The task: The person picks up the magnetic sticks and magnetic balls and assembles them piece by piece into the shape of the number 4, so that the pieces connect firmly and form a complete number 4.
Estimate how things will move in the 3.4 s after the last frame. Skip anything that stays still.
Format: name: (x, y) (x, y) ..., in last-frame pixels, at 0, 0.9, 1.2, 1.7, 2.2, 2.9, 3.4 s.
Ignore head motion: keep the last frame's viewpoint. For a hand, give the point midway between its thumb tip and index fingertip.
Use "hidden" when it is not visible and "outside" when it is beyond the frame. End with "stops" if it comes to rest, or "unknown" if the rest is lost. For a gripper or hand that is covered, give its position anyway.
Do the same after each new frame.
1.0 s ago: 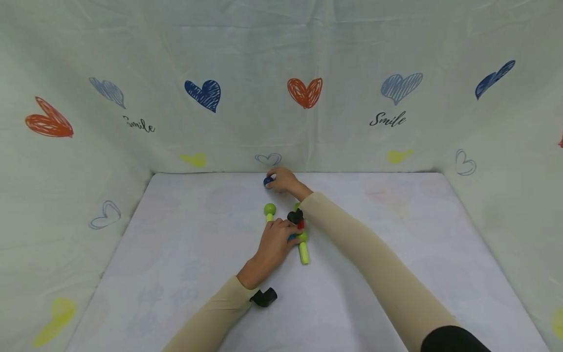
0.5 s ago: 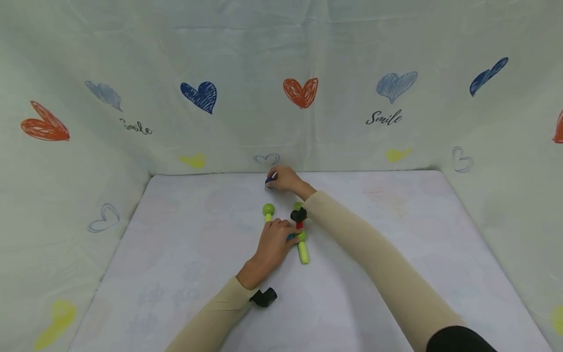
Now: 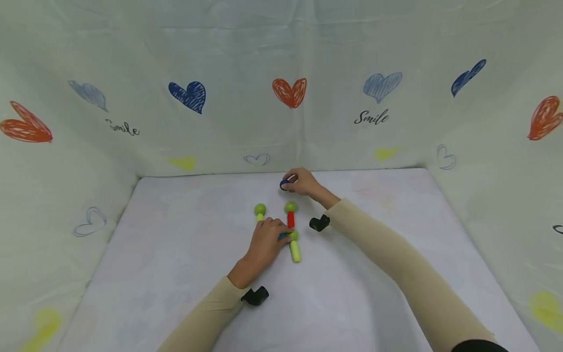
dark blue magnetic ball: (286, 184) (308, 224) (307, 243) (305, 266) (302, 269) (297, 268) (297, 268)
right hand: (280, 184) (304, 224) (304, 245) (301, 268) (298, 272) stops

